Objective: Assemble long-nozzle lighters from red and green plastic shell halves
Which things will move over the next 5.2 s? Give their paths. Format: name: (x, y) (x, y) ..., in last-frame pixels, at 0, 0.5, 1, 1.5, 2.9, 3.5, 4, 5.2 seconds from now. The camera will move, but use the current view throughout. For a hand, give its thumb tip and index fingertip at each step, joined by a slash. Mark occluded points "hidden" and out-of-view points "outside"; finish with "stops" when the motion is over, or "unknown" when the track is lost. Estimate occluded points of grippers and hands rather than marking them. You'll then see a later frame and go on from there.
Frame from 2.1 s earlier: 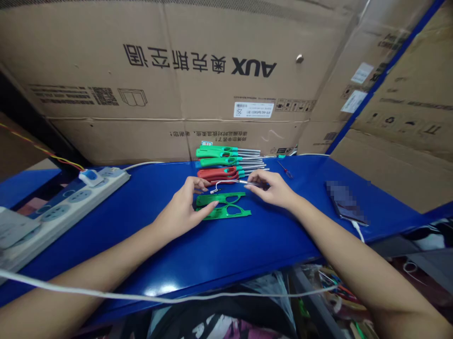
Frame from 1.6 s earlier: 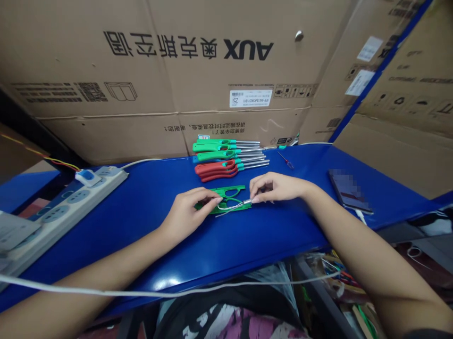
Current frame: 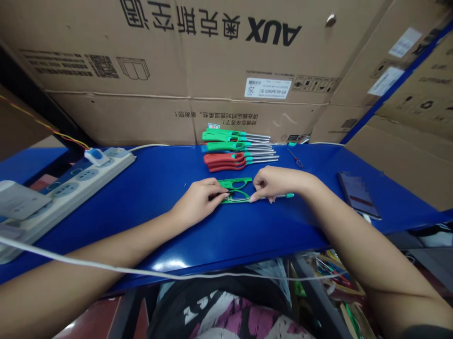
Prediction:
metal lighter nozzle with teal tip and white tube: (269, 198) (268, 197) (261, 199) (258, 200) (262, 194) (265, 193) (271, 199) (271, 196)
small teal plastic trigger: hidden hidden hidden hidden hidden hidden (291, 144) (264, 179)
left hand: (227, 194)/(231, 195) (225, 196)/(227, 199) (220, 204)/(230, 193) (222, 209)/(236, 197) (220, 204)/(229, 196) (218, 203)/(228, 198) (219, 204)/(227, 203) (230, 207)/(230, 199)
right hand: (249, 202)/(264, 197) (247, 204)/(264, 196) (242, 206)/(241, 198) (241, 205)/(240, 201) (249, 199)/(253, 194) (270, 142)/(274, 147) (294, 147)/(293, 146) (270, 185)/(275, 183)

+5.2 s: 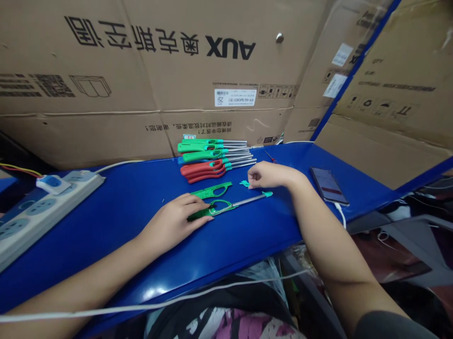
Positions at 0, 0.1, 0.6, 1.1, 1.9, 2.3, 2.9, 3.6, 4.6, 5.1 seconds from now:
metal lighter nozzle with teal tip and white tube: (251, 200) (252, 200) (250, 199) (242, 203) hidden hidden hidden (238, 200) (240, 197) (242, 197)
small teal plastic trigger: (245, 184) (245, 184) (231, 189) (218, 207) (213, 210) (211, 209) stops
right hand: (251, 189)/(255, 187) (249, 190)/(252, 187) (235, 193)/(237, 191) (227, 207)/(225, 211) (222, 206)/(224, 210) (220, 209)/(222, 215) (221, 207)/(223, 213) (218, 215)/(209, 195) (215, 216)/(214, 214) (240, 207)/(239, 198)

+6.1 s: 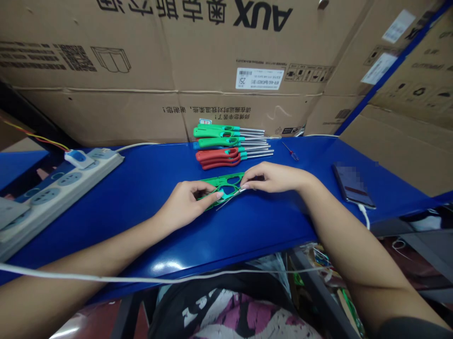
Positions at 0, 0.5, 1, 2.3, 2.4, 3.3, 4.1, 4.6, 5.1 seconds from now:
green lighter shell half: (219, 198) (219, 201) (219, 198) (226, 197) (226, 197) (228, 200) (225, 201) (221, 197) (221, 197)
metal lighter nozzle with teal tip and white tube: (255, 183) (253, 184) (252, 184) (263, 185) (265, 186) (272, 188) (269, 191) (261, 181) (261, 181)
small teal plastic trigger: (223, 194) (224, 197) (222, 194) (235, 192) (235, 192) (236, 196) (234, 197) (231, 195) (229, 192)
small clear lighter gas tank: hidden hidden hidden hidden hidden hidden (280, 100) (216, 179) (215, 181)
left hand: (225, 194)/(218, 201) (226, 195)/(221, 201) (225, 194)/(218, 199) (223, 204)/(228, 193) (222, 204)/(229, 192) (222, 205)/(230, 196) (220, 205)/(228, 198) (218, 191)/(222, 176) (225, 190)/(224, 185)
right hand: (243, 189)/(241, 193) (242, 191)/(243, 195) (241, 188)/(243, 193) (251, 191)/(257, 192) (251, 193)/(258, 193) (279, 132)/(276, 131) (274, 107)/(270, 112) (216, 186)/(216, 184) (239, 204)/(237, 207)

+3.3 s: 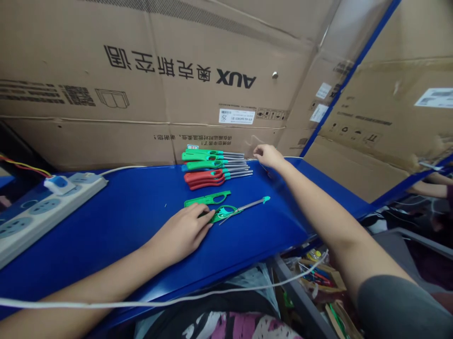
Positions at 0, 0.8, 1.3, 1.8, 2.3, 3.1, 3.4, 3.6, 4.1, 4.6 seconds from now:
green lighter shell half: (216, 217) (213, 218) (208, 209) stops
metal lighter nozzle with teal tip and white tube: (253, 204) (251, 207) (244, 198) stops
small teal plastic trigger: (223, 213) (220, 214) (218, 211) (216, 208) (214, 205) stops
small clear lighter gas tank: hidden (254, 133) (204, 199) stops
left hand: (210, 223)/(217, 214) (208, 223)/(215, 216) (207, 209)/(210, 195) (213, 208)/(211, 204) (210, 202)/(211, 202) (204, 199)/(206, 203) (205, 199)/(206, 201) stops
right hand: (256, 156)/(254, 155) (250, 139)/(248, 141) (205, 205)/(204, 203) (225, 221)/(224, 223) (217, 211)/(220, 208) (212, 203)/(215, 200) (211, 201)/(214, 201) (212, 199)/(215, 200) (213, 196)/(215, 198) (213, 195)/(216, 198)

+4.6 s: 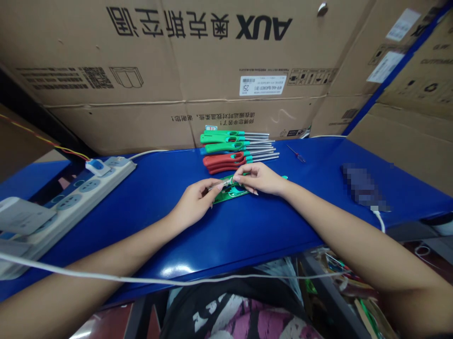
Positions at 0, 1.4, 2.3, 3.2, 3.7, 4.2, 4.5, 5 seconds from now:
green lighter shell half: (226, 196) (226, 196) (226, 196) (226, 196) (226, 196) (226, 196) (226, 196) (234, 191)
small teal plastic trigger: (234, 191) (234, 191) (234, 191) (234, 191) (234, 191) (234, 191) (234, 191) (244, 186)
small clear lighter gas tank: (222, 183) (222, 186) (222, 184) (224, 187) (225, 185) (225, 186) (223, 186) (219, 193)
left hand: (226, 186)/(227, 186) (227, 187)/(228, 187) (227, 189)/(225, 183) (226, 190)/(229, 186) (227, 189)/(229, 185) (227, 189)/(228, 186) (225, 189)/(225, 179) (224, 196)/(223, 194)
right hand: (232, 179)/(236, 183) (230, 182)/(237, 185) (232, 177)/(238, 180) (229, 184)/(237, 185) (232, 180)/(239, 182) (229, 181)/(239, 181) (234, 174)/(241, 181) (237, 170)/(242, 176)

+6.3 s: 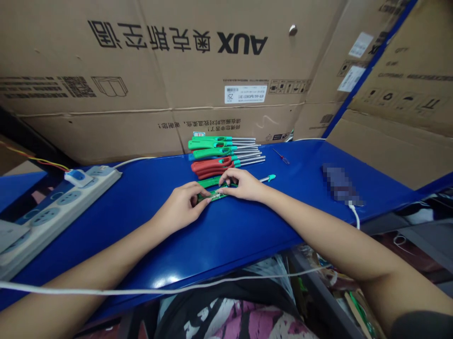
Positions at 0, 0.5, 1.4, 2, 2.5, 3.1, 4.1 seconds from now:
green lighter shell half: (210, 182) (210, 182) (210, 182) (210, 182) (210, 182) (216, 179) (215, 190)
left hand: (211, 199)/(211, 199) (210, 200)/(212, 199) (216, 209)/(224, 195) (216, 209)/(228, 196) (212, 207)/(229, 197) (208, 202)/(225, 196) (211, 199)/(212, 191)
right hand: (218, 192)/(221, 186) (220, 186)/(222, 184) (238, 189)/(235, 190) (239, 191)/(233, 192) (238, 191)/(236, 195) (232, 179)/(232, 178) (224, 195)/(221, 185)

